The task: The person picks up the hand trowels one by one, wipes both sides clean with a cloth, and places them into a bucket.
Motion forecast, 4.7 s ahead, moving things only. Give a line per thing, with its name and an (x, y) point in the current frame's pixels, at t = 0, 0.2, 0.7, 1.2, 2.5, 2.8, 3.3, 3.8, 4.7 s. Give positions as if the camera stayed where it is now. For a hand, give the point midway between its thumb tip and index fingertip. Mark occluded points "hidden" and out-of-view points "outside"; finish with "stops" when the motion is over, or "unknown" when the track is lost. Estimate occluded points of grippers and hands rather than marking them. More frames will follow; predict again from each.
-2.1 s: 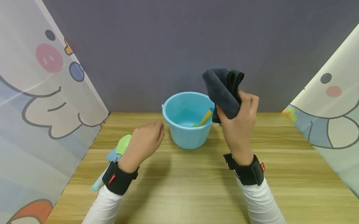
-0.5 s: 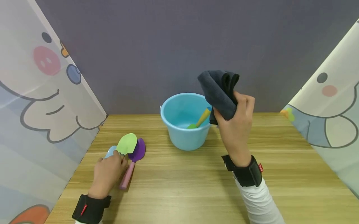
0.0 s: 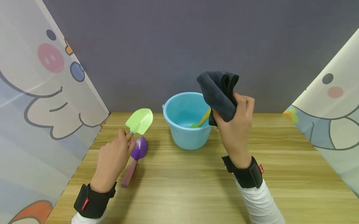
dark blue-gray cloth: (218, 94) (218, 95) (206, 98) (183, 109) (184, 108) (187, 107) (197, 102) (205, 98) (216, 93)
light green trowel with wooden handle: (134, 129) (143, 121) (173, 116) (188, 116) (189, 118) (187, 120) (185, 121) (184, 121) (178, 118)
left hand: (123, 142) (135, 131) (165, 125) (177, 133) (175, 133) (173, 132) (174, 130) (173, 130) (168, 128)
right hand: (224, 100) (224, 101) (213, 106) (192, 117) (193, 115) (198, 113) (206, 109) (213, 104) (220, 100)

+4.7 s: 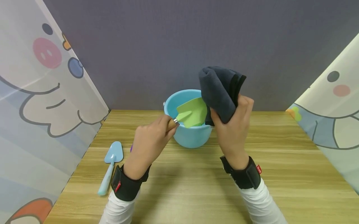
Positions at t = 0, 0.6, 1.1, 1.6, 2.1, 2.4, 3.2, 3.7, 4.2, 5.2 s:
dark blue-gray cloth: (220, 92) (218, 92) (233, 89) (213, 98) (185, 108) (186, 107) (193, 105) (207, 98) (218, 92) (240, 86)
light green trowel with wooden handle: (181, 118) (178, 118) (180, 117) (185, 119) (188, 116) (188, 117) (189, 120) (187, 120) (186, 119) (183, 115)
left hand: (170, 127) (171, 125) (172, 126) (178, 125) (179, 127) (178, 127) (179, 127) (179, 125) (177, 123) (173, 121)
right hand: (225, 100) (223, 100) (234, 98) (219, 106) (195, 116) (195, 115) (201, 112) (212, 105) (222, 98) (242, 90)

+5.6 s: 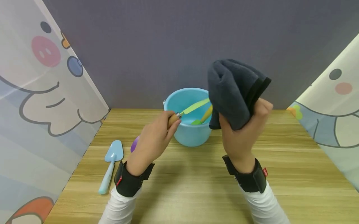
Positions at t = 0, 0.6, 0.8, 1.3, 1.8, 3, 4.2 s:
dark blue-gray cloth: (236, 91) (179, 112) (180, 110) (182, 108) (202, 98) (225, 87) (224, 87)
light green trowel with wooden handle: (183, 113) (192, 118) (191, 120) (192, 121) (189, 121) (182, 113) (195, 123)
left hand: (176, 120) (182, 127) (179, 133) (182, 133) (183, 132) (175, 119) (190, 117)
right hand: (237, 102) (195, 118) (195, 115) (198, 113) (214, 104) (235, 93) (234, 93)

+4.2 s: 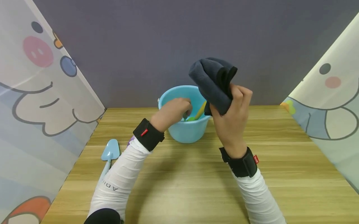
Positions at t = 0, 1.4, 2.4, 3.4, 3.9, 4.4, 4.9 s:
dark blue-gray cloth: (214, 83) (212, 84) (209, 86) (195, 100) (196, 103) (196, 103) (191, 105)
purple trowel with pink handle: (131, 149) hidden (132, 156) (126, 130) (160, 113) (196, 112) (193, 114)
left hand: (184, 113) (184, 115) (129, 163) (119, 140) (154, 119) (186, 121) (184, 124)
right hand: (224, 88) (222, 90) (219, 91) (204, 106) (203, 109) (207, 110) (200, 112)

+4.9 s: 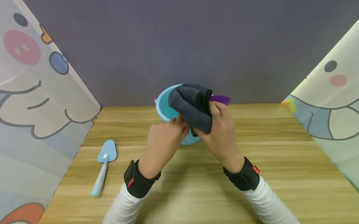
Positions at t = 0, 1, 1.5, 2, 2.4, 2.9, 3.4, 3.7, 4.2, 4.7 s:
dark blue-gray cloth: (192, 106) (211, 97) (219, 93) (225, 91) (228, 89) (234, 86) (225, 91) (195, 107) (192, 106) (203, 101)
purple trowel with pink handle: (195, 118) (195, 116) (194, 115) (190, 115) (187, 112) (183, 111) (184, 111) (186, 115) (194, 118) (195, 117)
left hand: (184, 126) (186, 126) (184, 125) (181, 124) (177, 122) (174, 120) (175, 120) (176, 125) (184, 127) (187, 125)
right hand: (202, 113) (219, 103) (226, 100) (230, 97) (234, 95) (242, 93) (232, 100) (207, 112) (204, 112) (215, 105)

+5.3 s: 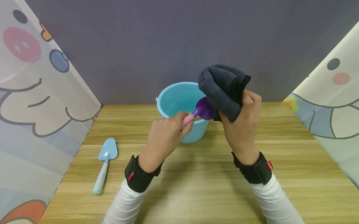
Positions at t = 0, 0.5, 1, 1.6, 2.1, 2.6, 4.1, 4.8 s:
dark blue-gray cloth: (223, 90) (234, 86) (235, 86) (245, 84) (242, 90) (194, 109) (200, 106) (221, 95)
purple trowel with pink handle: (196, 114) (190, 110) (188, 109) (183, 104) (188, 107) (192, 109) (194, 113) (195, 114)
left hand: (188, 120) (183, 115) (181, 115) (176, 111) (182, 113) (181, 119) (187, 120) (189, 117)
right hand: (234, 95) (241, 93) (241, 93) (249, 92) (245, 99) (207, 116) (210, 111) (227, 101)

